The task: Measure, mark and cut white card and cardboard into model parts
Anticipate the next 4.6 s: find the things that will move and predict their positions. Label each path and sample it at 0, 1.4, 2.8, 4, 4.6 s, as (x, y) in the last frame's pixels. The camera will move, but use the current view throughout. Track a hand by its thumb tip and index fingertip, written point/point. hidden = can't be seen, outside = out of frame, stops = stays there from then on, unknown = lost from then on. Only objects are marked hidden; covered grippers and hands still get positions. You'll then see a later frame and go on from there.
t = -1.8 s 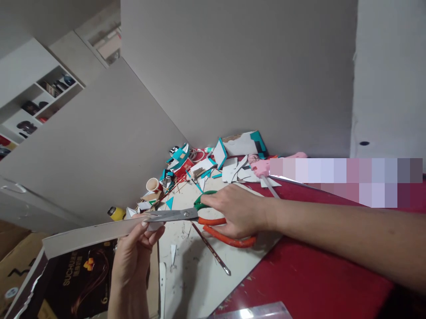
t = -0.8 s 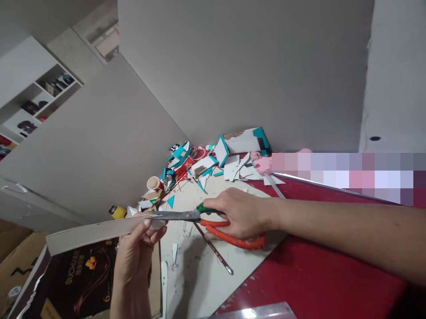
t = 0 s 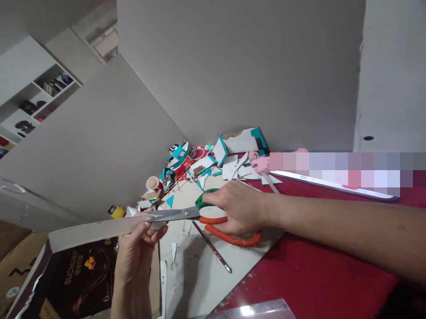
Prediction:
long white card strip: (106, 229) (106, 231) (109, 229) (112, 228) (119, 223)
left hand: (152, 220)/(149, 214) (154, 217)/(150, 215) (155, 216)/(151, 214) (155, 217)/(151, 210) (160, 219)/(156, 207)

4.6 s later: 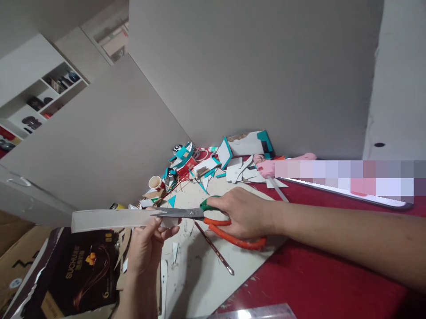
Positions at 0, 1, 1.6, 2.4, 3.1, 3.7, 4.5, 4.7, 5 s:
scissors with orange and green handles: (204, 214) (204, 214) (205, 213) (203, 214) (204, 214) (202, 214) (204, 212) (203, 224) (208, 235)
long white card strip: (124, 219) (125, 218) (124, 218) (125, 218) (124, 218) (124, 219) (171, 220) (174, 232) (176, 240)
left hand: (164, 216)/(160, 205) (164, 214)/(162, 206) (167, 215)/(164, 206) (169, 217)/(163, 208) (169, 218)/(162, 211) (165, 214)/(161, 211) (194, 216)/(198, 221) (165, 210)/(170, 216) (155, 210)/(163, 215)
right hand: (206, 231)/(216, 215) (207, 229)/(218, 215) (207, 229)/(218, 215) (206, 230)/(217, 215) (207, 228)/(218, 215) (204, 230)/(218, 220) (201, 244)/(207, 231) (204, 256)/(208, 244) (208, 270)/(211, 256)

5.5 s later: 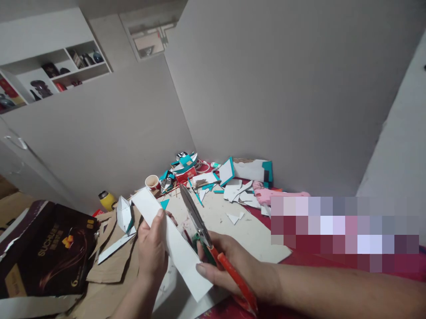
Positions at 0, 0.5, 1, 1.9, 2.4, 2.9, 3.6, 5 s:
scissors with orange and green handles: (207, 241) (200, 236) (198, 250) (197, 251) (195, 254) (197, 252) (202, 248) (204, 248)
long white card strip: (172, 240) (169, 247) (174, 256) (180, 254) (177, 256) (178, 258) (186, 261) (191, 262)
left hand: (164, 210)/(167, 217) (160, 211)/(157, 209) (162, 220)/(156, 207) (164, 218)/(163, 209) (153, 215)/(157, 205) (154, 215)/(156, 206) (165, 217)/(168, 211) (165, 215)/(169, 212)
right hand: (200, 275)/(207, 263) (198, 261)/(203, 255) (196, 269)/(194, 277) (196, 264)/(207, 275) (197, 271)/(206, 278) (186, 272)/(191, 275) (193, 264)/(197, 266) (193, 271)/(198, 271)

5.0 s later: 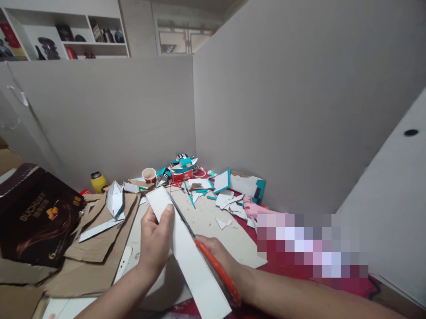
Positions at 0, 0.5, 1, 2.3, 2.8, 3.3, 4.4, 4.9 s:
scissors with orange and green handles: (196, 241) (195, 241) (195, 241) (195, 242) (196, 240) (198, 214) stops
long white card strip: (186, 250) (188, 255) (189, 253) (187, 252) (187, 251) (156, 244) (141, 244) (150, 252)
red pencil: hidden hidden hidden hidden hidden (184, 252) (179, 273) outside
clear plastic ruler: hidden hidden hidden hidden hidden outside outside (174, 314)
left hand: (170, 202)/(171, 202) (168, 200)/(169, 198) (169, 199)/(169, 197) (169, 200)/(170, 198) (170, 200)/(172, 198) (153, 192)/(151, 195) (144, 201)/(141, 203) (149, 209)/(147, 210)
right hand: (183, 259)/(185, 261) (186, 254)/(187, 254) (186, 254)/(186, 253) (184, 258)/(188, 263) (183, 267)/(194, 259) (192, 225)/(206, 231) (181, 259)/(186, 262) outside

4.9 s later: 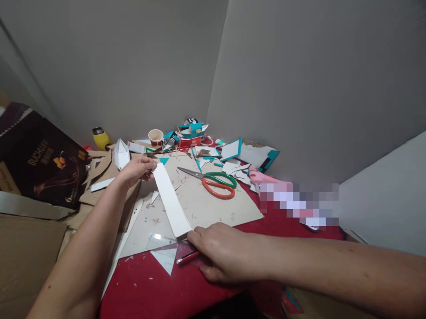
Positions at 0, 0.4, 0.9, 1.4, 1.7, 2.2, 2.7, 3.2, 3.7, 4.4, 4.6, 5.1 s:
long white card strip: (170, 200) (173, 208) (184, 221) stops
red pencil: (190, 257) (196, 218) (203, 178) (201, 187) (205, 188) (209, 179) (221, 169) (222, 166) (217, 168) (217, 174) (216, 178) (216, 175)
clear plastic ruler: (181, 245) (190, 221) (201, 194) (193, 202) (188, 198) (188, 191) (213, 161) (217, 169) (214, 171) (216, 175) (208, 181) (203, 172)
white card boat hull model: (121, 154) (121, 154) (121, 154) (121, 154) (121, 154) (121, 154) (121, 154) (121, 154) (126, 158) (143, 156) (149, 160) (150, 159)
left hand: (160, 167)/(158, 167) (164, 175)/(162, 175) (170, 175)/(169, 177) (181, 168)/(175, 178) (180, 165)/(173, 170) (167, 159)/(165, 157) (173, 164)/(169, 167) (147, 144)/(145, 152) (121, 160)/(117, 160) (136, 161)/(135, 159) (144, 158)/(138, 152) (178, 175)/(174, 178)

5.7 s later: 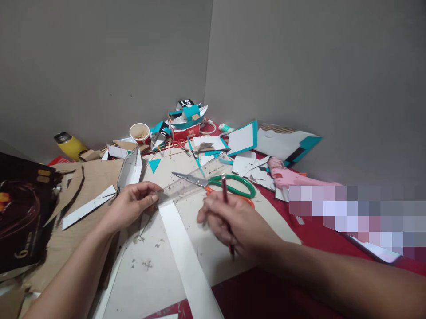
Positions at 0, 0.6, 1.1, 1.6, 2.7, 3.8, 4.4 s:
red pencil: (228, 215) (193, 291) (195, 289) (196, 291) (199, 287) (196, 287) (195, 288)
clear plastic ruler: (193, 183) (195, 189) (195, 188) (195, 190) (197, 191) (195, 194) (193, 187)
left hand: (161, 197)/(163, 194) (167, 203)/(170, 203) (168, 202)/(168, 202) (169, 204)/(170, 202) (169, 205)/(171, 203) (170, 207)/(169, 208) (166, 201)/(165, 202)
right hand: (201, 204)/(201, 216) (207, 284)/(176, 255) (203, 282)/(178, 255) (208, 283)/(178, 255) (208, 283)/(179, 255) (210, 276)/(179, 255) (209, 279)/(179, 255)

